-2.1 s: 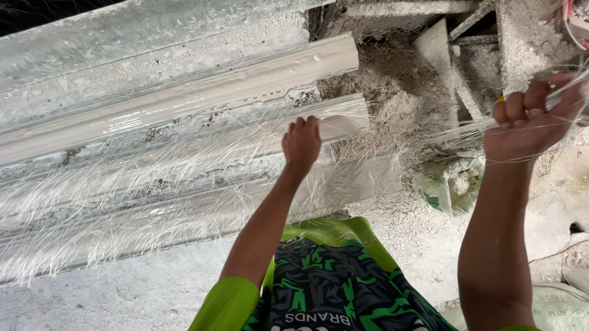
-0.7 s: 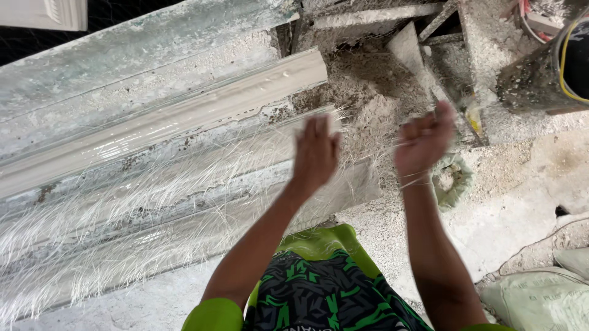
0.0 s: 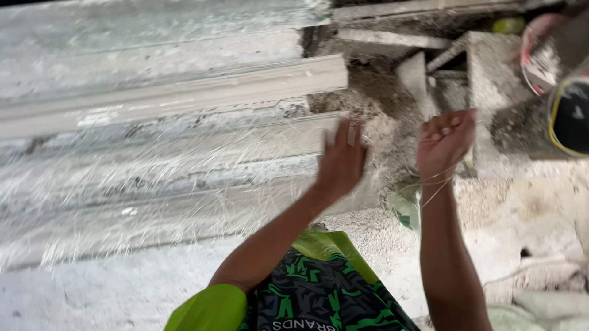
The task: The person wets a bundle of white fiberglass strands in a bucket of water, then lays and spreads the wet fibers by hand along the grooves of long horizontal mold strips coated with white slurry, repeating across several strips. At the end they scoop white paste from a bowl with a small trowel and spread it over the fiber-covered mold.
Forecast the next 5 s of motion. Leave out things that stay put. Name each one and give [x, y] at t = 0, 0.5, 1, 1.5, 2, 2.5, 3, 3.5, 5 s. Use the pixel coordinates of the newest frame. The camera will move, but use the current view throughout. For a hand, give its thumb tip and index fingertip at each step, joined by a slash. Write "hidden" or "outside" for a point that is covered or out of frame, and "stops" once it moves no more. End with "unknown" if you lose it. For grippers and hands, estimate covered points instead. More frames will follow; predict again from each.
left hand: [361, 151]/[355, 120] [272, 150]/[274, 138] [101, 167]/[70, 146] outside outside outside outside outside outside
right hand: [477, 109]/[453, 126] [313, 108]/[302, 111] outside/[244, 22] [61, 142]/[70, 128] outside outside outside outside outside

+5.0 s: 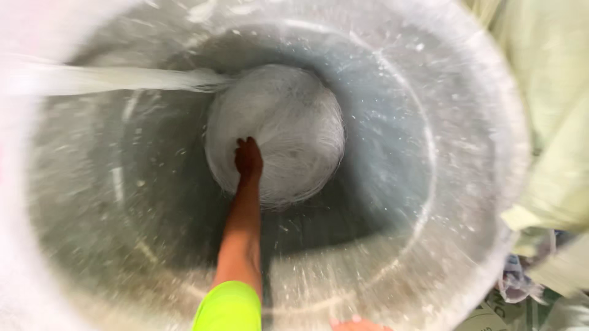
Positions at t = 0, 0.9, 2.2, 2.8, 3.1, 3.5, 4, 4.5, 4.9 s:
thick bundle of white fiberglass strands: [271, 138] [339, 197] hidden [583, 229] outside outside outside outside outside
left hand: [253, 136]/[250, 137] outside outside/[342, 320] unknown
right hand: outside/[338, 315] outside/[328, 277] unknown

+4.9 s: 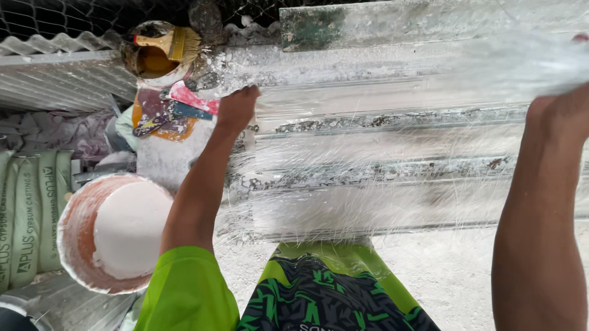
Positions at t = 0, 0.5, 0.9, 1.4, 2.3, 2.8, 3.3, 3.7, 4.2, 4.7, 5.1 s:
thick bundle of white fiberglass strands: [538, 66] [390, 84] [479, 46] [403, 66] [575, 20] [555, 35] [545, 59] outside outside outside outside
left hand: [261, 91]/[261, 90] [315, 94]/[320, 85] [255, 103]/[247, 103] [323, 109]/[328, 112] [336, 99]/[332, 103] [399, 97]/[399, 97] [477, 104]/[473, 99] [422, 94]/[404, 83] [424, 98]/[416, 92] [496, 95]/[489, 96] [554, 101]/[545, 91]
right hand: outside [388, 74]/[396, 62] [498, 22]/[500, 15] [404, 48]/[408, 51] outside [558, 28]/[560, 15] [552, 49]/[542, 43] outside outside outside outside

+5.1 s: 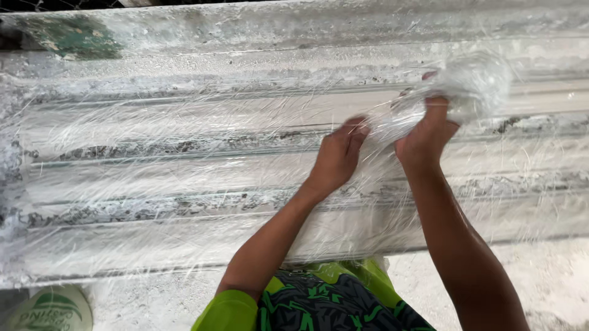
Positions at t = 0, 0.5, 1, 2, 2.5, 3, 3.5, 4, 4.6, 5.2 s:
thick bundle of white fiberglass strands: [442, 94] [550, 52] outside outside outside outside outside outside outside outside
left hand: [354, 132]/[353, 118] [368, 100]/[348, 87] [347, 115]/[335, 102] [462, 114]/[458, 115] [541, 111]/[541, 111] outside [550, 87]/[534, 93] [565, 89]/[554, 93] [487, 104]/[476, 106] [504, 97]/[476, 85]
right hand: [447, 86]/[460, 69] [561, 50]/[546, 37] outside outside outside outside outside outside outside outside

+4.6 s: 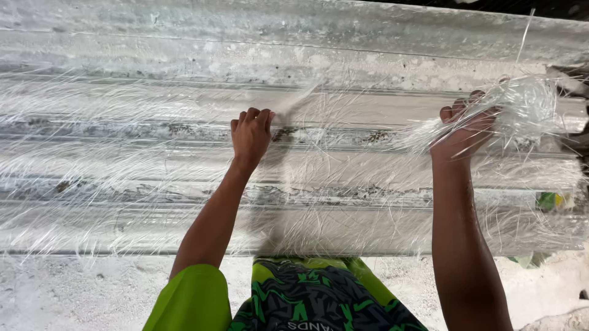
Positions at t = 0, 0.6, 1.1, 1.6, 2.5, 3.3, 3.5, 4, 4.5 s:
thick bundle of white fiberglass strands: [492, 112] [413, 106] [538, 57] [513, 72] outside outside outside outside outside
left hand: [272, 111]/[269, 112] [256, 104]/[232, 88] [291, 105]/[285, 105] [315, 115]/[317, 118] [386, 111]/[374, 91] [499, 125]/[486, 112] [491, 113]/[485, 115] [536, 129]/[525, 139] [551, 119]/[533, 119]
right hand: [499, 104]/[479, 97] [413, 101]/[395, 87] [581, 50]/[568, 24] [525, 76]/[511, 52] outside outside/[588, 72] outside outside outside

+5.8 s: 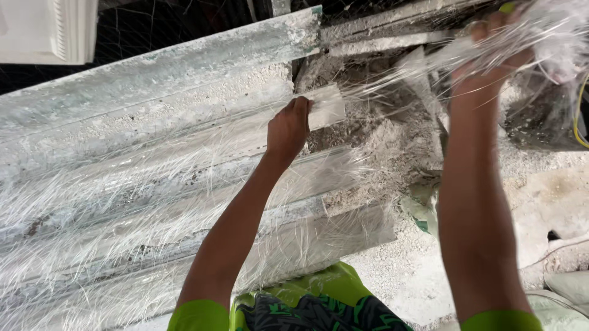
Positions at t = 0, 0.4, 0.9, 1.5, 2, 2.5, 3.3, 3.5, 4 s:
thick bundle of white fiberglass strands: [511, 41] [419, 85] [535, 46] [455, 29] [319, 69] [157, 115] outside outside outside
left hand: [310, 102]/[304, 107] [351, 109]/[348, 98] [302, 93]/[289, 81] [217, 133]/[213, 141] [145, 154]/[148, 155] [66, 188]/[75, 184] outside outside outside
right hand: [538, 13]/outside [438, 67]/[412, 53] [559, 34]/outside outside/[444, 6] [315, 63]/[303, 33] [137, 87]/[126, 58] outside outside outside

